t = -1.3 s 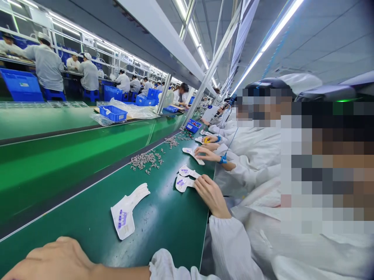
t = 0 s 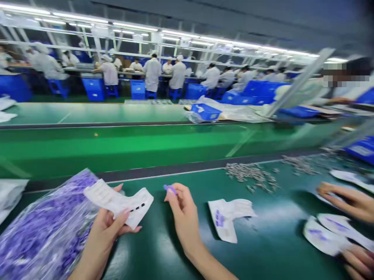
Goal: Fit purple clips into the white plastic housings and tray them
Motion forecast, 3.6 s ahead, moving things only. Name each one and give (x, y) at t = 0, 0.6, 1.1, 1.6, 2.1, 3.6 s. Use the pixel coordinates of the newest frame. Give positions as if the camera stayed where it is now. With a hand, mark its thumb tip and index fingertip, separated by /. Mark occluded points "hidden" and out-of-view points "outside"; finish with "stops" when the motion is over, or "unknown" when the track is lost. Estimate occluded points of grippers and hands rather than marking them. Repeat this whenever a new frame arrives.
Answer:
white plastic housing: (120, 204) (128, 206) (128, 211) stops
purple clip: (170, 189) (142, 212) (142, 214) (142, 214) (141, 214) (138, 216)
left hand: (130, 208)/(113, 189) (132, 215)/(121, 186) (134, 216)/(119, 188) (137, 217)/(126, 193) (136, 213)/(121, 189) (131, 212)/(122, 190)
right hand: (167, 191)/(164, 191) (142, 210)/(141, 211) (136, 212)/(141, 208) (141, 210)/(144, 210) (144, 207)/(142, 209) (137, 216)/(140, 212)

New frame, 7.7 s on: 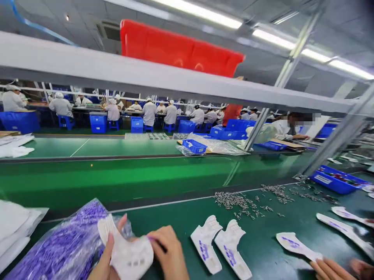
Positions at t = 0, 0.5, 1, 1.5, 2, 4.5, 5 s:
white plastic housing: (124, 250) (123, 241) (123, 240) (127, 241) (129, 241) hidden (203, 227)
left hand: (119, 229)/(129, 217) (131, 240)/(128, 219) (128, 241)/(121, 220) (137, 246)/(126, 219) (137, 244)/(126, 219) outside outside
right hand: (145, 236)/(142, 239) (141, 245)/(138, 250) (143, 243)/(141, 247) (141, 241)/(142, 232) (143, 240)/(143, 235) unknown

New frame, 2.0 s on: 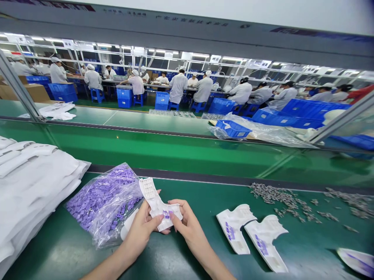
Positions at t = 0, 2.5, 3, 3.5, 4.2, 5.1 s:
white plastic housing: (159, 207) hidden (251, 220) stops
purple clip: (167, 215) hidden hidden hidden (266, 227) (266, 227)
white plastic housing: hidden (10, 152) (12, 156) (71, 177) (167, 211) (161, 204)
purple clip: hidden hidden hidden (170, 195) (196, 195) (174, 207)
left hand: (166, 212)/(154, 187) (16, 162)/(11, 156) (16, 159)/(11, 159) unknown

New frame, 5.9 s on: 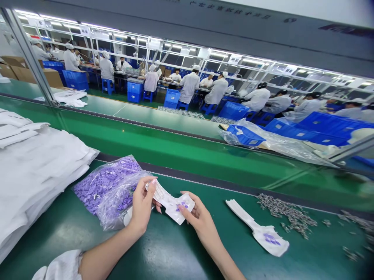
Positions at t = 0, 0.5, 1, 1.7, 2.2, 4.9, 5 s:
white plastic housing: (169, 202) (170, 199) (170, 197) (168, 195) (170, 197) (221, 213) (221, 213)
purple clip: (182, 206) (180, 207) (178, 204) (176, 203) (176, 206) (229, 224) (229, 224)
left hand: (158, 182)/(157, 180) (175, 207)/(173, 206) (175, 203)/(172, 202) (175, 198)/(172, 191) (174, 202)/(173, 197) (159, 205)/(154, 191) (156, 208)/(152, 195)
right hand: (181, 203)/(184, 193) (179, 204)/(180, 202) (183, 203)/(180, 198) (185, 203)/(177, 196) (179, 207)/(180, 200) (144, 197)/(140, 195) (148, 199)/(142, 196)

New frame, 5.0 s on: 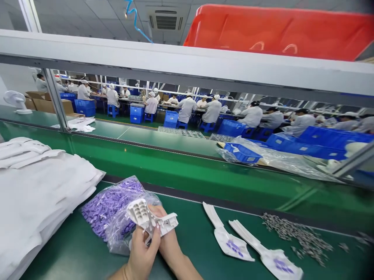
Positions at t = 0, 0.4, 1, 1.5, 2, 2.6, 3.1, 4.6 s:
white plastic housing: (151, 219) (155, 212) (157, 214) (158, 216) (162, 216) (159, 213) (158, 213) hidden
purple clip: hidden (191, 218) (167, 228) (168, 230) (168, 231) (168, 229) (168, 228) hidden
left hand: (157, 228)/(153, 215) (165, 219)/(158, 203) (162, 223)/(152, 201) (166, 224)/(159, 203) (167, 225)/(162, 206) (167, 224)/(163, 208) (169, 228)/(162, 209) (36, 190)/(53, 178)
right hand: (149, 218)/(144, 216) (192, 218)/(193, 218) (174, 227)/(174, 232) (173, 228)/(178, 220) (171, 229)/(170, 224) (170, 230)/(171, 221) (172, 228)/(171, 219) unknown

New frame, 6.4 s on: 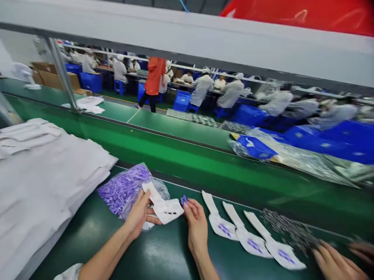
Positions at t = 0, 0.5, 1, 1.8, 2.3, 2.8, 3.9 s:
white plastic housing: (162, 206) (158, 202) (156, 199) (159, 200) (159, 202) (161, 203) (160, 200)
purple clip: (184, 201) (182, 208) (180, 208) (166, 208) (167, 207) (167, 210) (164, 208)
left hand: (152, 189)/(155, 190) (159, 199)/(153, 187) (158, 198)/(150, 185) (164, 206)/(153, 186) stops
right hand: (186, 204)/(188, 199) (180, 206)/(179, 205) (177, 203)/(178, 207) (172, 208)/(170, 205) (169, 208)/(173, 199) (170, 207)/(170, 202) (167, 209)/(167, 203)

